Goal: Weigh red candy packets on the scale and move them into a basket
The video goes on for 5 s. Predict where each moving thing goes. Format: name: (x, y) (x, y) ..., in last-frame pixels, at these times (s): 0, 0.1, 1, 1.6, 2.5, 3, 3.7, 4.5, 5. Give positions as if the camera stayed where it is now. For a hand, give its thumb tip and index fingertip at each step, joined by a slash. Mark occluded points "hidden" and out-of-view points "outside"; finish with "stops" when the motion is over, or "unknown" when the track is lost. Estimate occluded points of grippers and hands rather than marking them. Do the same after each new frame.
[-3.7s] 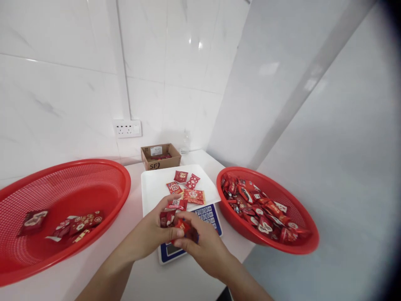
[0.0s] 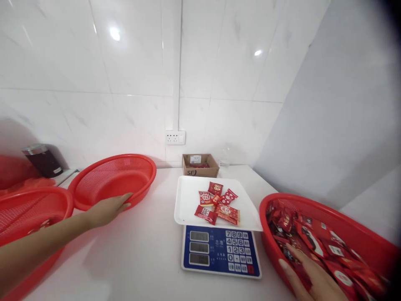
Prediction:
red plastic basket: (114, 181) (116, 181) (135, 179) stops
pair of red candy packets: (206, 207) (206, 207) (209, 203) (183, 197) (147, 188) (147, 188) (147, 188) hidden hidden
bunch of red and orange candy packets: (224, 203) (224, 203) (224, 203) (224, 203) (232, 198) (224, 192) (214, 184) (147, 186) (147, 186)
left hand: (126, 199)/(130, 193) (136, 198)/(140, 194) (217, 216)/(215, 198) (168, 172)/(168, 169) (229, 204)/(234, 198) (220, 192)/(219, 186) (212, 189)/(210, 184) (181, 188)/(179, 178) (200, 207)/(199, 194)

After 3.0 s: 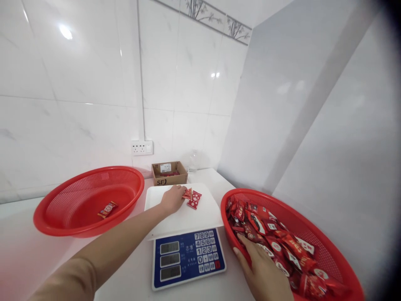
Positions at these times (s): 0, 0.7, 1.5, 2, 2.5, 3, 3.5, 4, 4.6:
bunch of red and orange candy packets: (192, 197) (182, 191) (109, 207) stops
small red candy packet with dark label: hidden hidden hidden hidden hidden (232, 199) (176, 205) (174, 208) (174, 208)
small red candy packet with dark label: hidden hidden hidden hidden hidden (242, 199) (187, 200) (190, 200) (189, 203)
left hand: (187, 198)/(187, 193) (179, 197)/(178, 192) (147, 202)/(146, 191) (168, 217)/(168, 204) (164, 218)/(164, 205) (165, 219)/(166, 206) (164, 224)/(168, 209) stops
right hand: (239, 248)/(238, 236) (239, 249)/(238, 236) (253, 244)/(244, 229) (256, 243)/(248, 234) (237, 233)/(230, 226) (237, 205)/(235, 198) (182, 208)/(183, 196) (195, 198)/(195, 187) (194, 201)/(191, 189)

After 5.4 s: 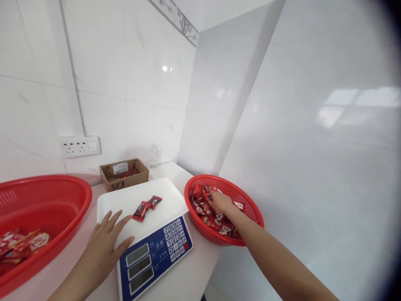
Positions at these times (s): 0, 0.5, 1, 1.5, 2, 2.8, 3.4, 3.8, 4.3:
large plain red candy packet: hidden (213, 182) (162, 211) (150, 199) (153, 202) (157, 202) stops
red candy packet with white label: hidden hidden hidden hidden hidden hidden (219, 193) (193, 191) (142, 221)
right hand: (208, 202)/(209, 197) (215, 186)/(212, 181) (168, 212)/(164, 195) (149, 210)/(144, 200) (158, 203)/(152, 192) (230, 218)/(221, 207) (225, 190)/(223, 192) (204, 185)/(202, 187) (160, 196)/(156, 196)

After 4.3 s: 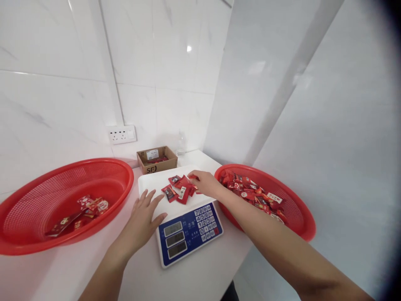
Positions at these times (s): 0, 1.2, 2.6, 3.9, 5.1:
left hand: (163, 212)/(163, 196) (166, 214)/(167, 198) (119, 225)/(116, 205) (198, 201)/(193, 180) unknown
right hand: (191, 180)/(186, 180) (246, 212)/(242, 197) (242, 224)/(238, 214) (241, 226)/(237, 215) (241, 229)/(239, 214)

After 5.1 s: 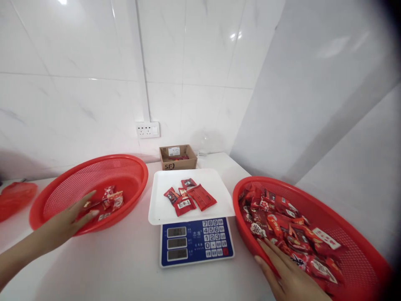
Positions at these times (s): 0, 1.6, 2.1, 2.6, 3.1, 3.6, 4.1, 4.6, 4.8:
red plastic basket: hidden (57, 195) (73, 193) (103, 182) stops
small red candy packet with dark label: (172, 196) (172, 196) (172, 196) (172, 196) (163, 192) (113, 203) stops
red candy packet with white label: (184, 205) (184, 205) (184, 205) (184, 205) (184, 205) (186, 206) (174, 189) (140, 188) (127, 187)

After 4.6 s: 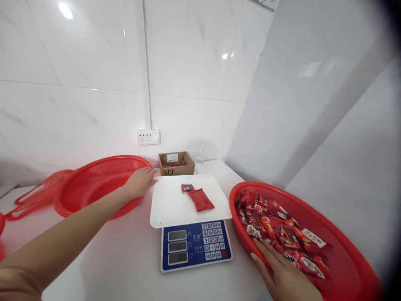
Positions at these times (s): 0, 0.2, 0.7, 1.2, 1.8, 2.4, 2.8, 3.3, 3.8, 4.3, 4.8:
red candy packet with white label: (141, 192) (128, 192) stops
dark red candy packet: hidden hidden hidden hidden hidden hidden hidden hidden (221, 182) (181, 206) (181, 206)
red candy packet with gold print: hidden hidden hidden hidden hidden hidden hidden hidden (222, 193) (196, 192) (199, 205)
red and white candy packet: hidden hidden hidden hidden hidden hidden hidden (269, 205) (231, 188) (200, 181) (213, 183)
left hand: (157, 180)/(158, 175) (180, 190)/(186, 181) (189, 197)/(200, 188) (189, 203)/(197, 197) (131, 191)/(135, 180) (172, 210)/(173, 195) (167, 210)/(168, 196) stops
right hand: (255, 256)/(255, 241) (255, 255)/(254, 241) (254, 255)/(254, 241) (254, 255)/(254, 241) (255, 254)/(253, 239) (280, 241)/(263, 231) (251, 231)/(245, 213) (264, 205)/(263, 205) (223, 190)/(223, 190) (194, 185)/(198, 186) (211, 188)/(211, 186)

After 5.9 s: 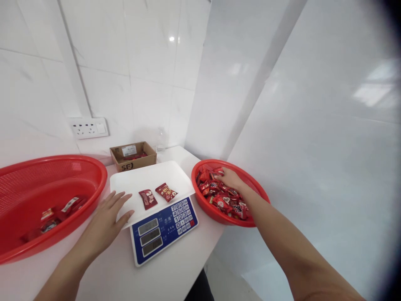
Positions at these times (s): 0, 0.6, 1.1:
two small red and white candy packets: (217, 174) (191, 171) (159, 173)
right hand: (216, 176)/(216, 173) (184, 174)/(186, 171) (161, 182)/(156, 168)

